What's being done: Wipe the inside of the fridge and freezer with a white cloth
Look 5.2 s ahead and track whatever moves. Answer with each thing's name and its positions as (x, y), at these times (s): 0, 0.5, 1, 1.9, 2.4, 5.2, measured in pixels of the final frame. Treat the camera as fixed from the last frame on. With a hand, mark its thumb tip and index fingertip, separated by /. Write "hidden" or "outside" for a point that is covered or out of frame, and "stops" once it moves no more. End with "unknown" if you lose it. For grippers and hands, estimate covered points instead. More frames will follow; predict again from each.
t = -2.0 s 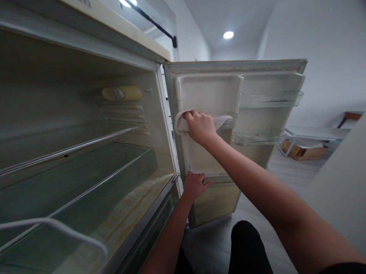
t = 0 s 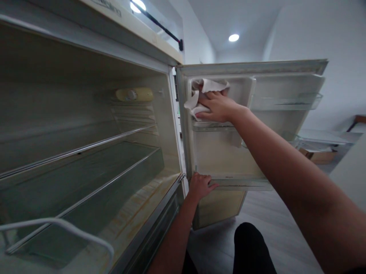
white cloth: (203, 97) (229, 101) (196, 113) (201, 99) (229, 101) hidden
right hand: (198, 115)/(196, 99) (219, 106)/(222, 94) (201, 119)/(195, 110) (200, 116)/(193, 97) (223, 104)/(220, 98) unknown

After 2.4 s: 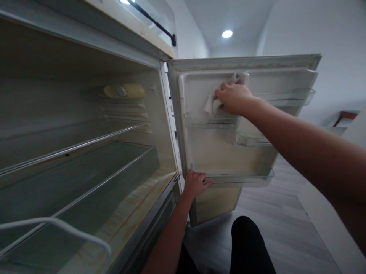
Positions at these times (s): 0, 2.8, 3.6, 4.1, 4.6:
white cloth: (224, 97) hidden (277, 80) (252, 81) (264, 108)
left hand: (212, 181)/(204, 183) (211, 178)/(204, 182) (208, 178)/(202, 183) (202, 181)/(195, 186) (204, 180)/(197, 185)

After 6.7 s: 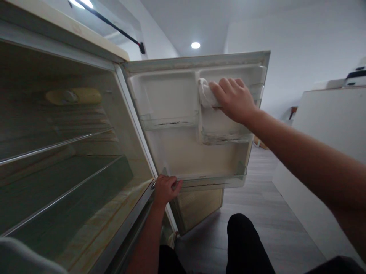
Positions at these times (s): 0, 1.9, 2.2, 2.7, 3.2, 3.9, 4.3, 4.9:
white cloth: (208, 94) hidden (223, 128) (210, 133) (220, 124) (219, 134) (221, 134) (203, 134)

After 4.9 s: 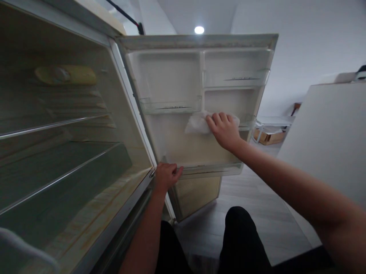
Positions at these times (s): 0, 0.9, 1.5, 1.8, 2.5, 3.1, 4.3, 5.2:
white cloth: (204, 123) (227, 125) (169, 128) (168, 129) (169, 130) (183, 143) (173, 147) (208, 154)
right hand: (211, 124)/(207, 118) (231, 126)/(228, 115) (167, 148)/(158, 129) (173, 130)/(161, 123) (169, 136)/(162, 123) (187, 152)/(176, 141) (180, 155)/(167, 145) (213, 155)/(203, 158)

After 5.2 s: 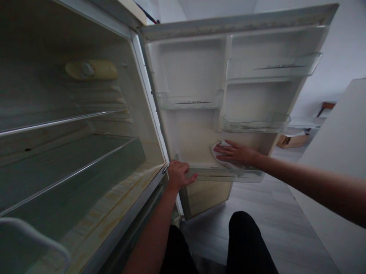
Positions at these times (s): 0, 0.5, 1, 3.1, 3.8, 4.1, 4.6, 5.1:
white cloth: (223, 154) (182, 153) (234, 150) (199, 165) (228, 165) (243, 163) (208, 160) (173, 167)
left hand: (196, 173)/(186, 175) (197, 172)/(187, 174) (196, 172)/(186, 175) (197, 171)/(190, 174) (199, 171)/(188, 174) (200, 170)/(189, 174) (201, 168)/(193, 166) (191, 210)/(181, 202)
right hand: (229, 156)/(218, 158) (190, 163)/(186, 162) (242, 148)/(226, 144) (202, 168)/(198, 169) (232, 167)/(225, 168) (242, 164)/(241, 165) (213, 160)/(207, 161) (163, 178)/(176, 168)

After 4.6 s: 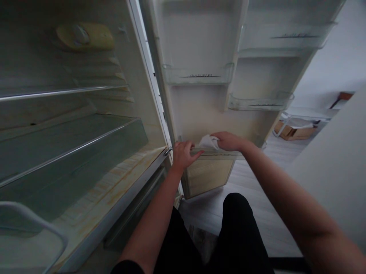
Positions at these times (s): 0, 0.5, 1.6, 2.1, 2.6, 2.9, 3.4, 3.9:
white cloth: (209, 143) (174, 148) hidden (217, 158) (181, 154) (210, 160) (246, 156) (257, 167)
left hand: (202, 151)/(194, 148) (190, 189)/(180, 181) (188, 157)/(184, 147) (188, 156)/(185, 149) (186, 158)/(183, 149) (186, 157)/(183, 149) (190, 158)/(185, 148) (190, 156)/(183, 149)
right hand: (215, 144)/(208, 144) (164, 157)/(177, 149) unknown

